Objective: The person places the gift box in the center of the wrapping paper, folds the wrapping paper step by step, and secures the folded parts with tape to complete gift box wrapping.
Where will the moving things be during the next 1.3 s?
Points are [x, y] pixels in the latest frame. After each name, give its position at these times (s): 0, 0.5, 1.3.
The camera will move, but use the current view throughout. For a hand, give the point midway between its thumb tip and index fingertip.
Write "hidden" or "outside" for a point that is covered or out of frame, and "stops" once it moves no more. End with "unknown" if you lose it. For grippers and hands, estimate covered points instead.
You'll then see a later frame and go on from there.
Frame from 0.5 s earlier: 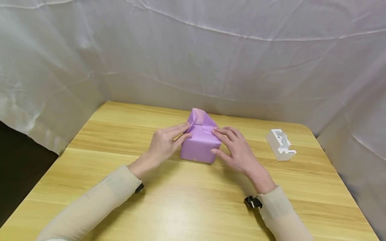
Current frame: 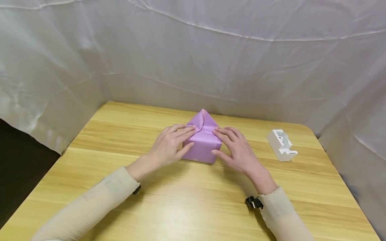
right hand: [214, 142] [211, 140] [201, 138]

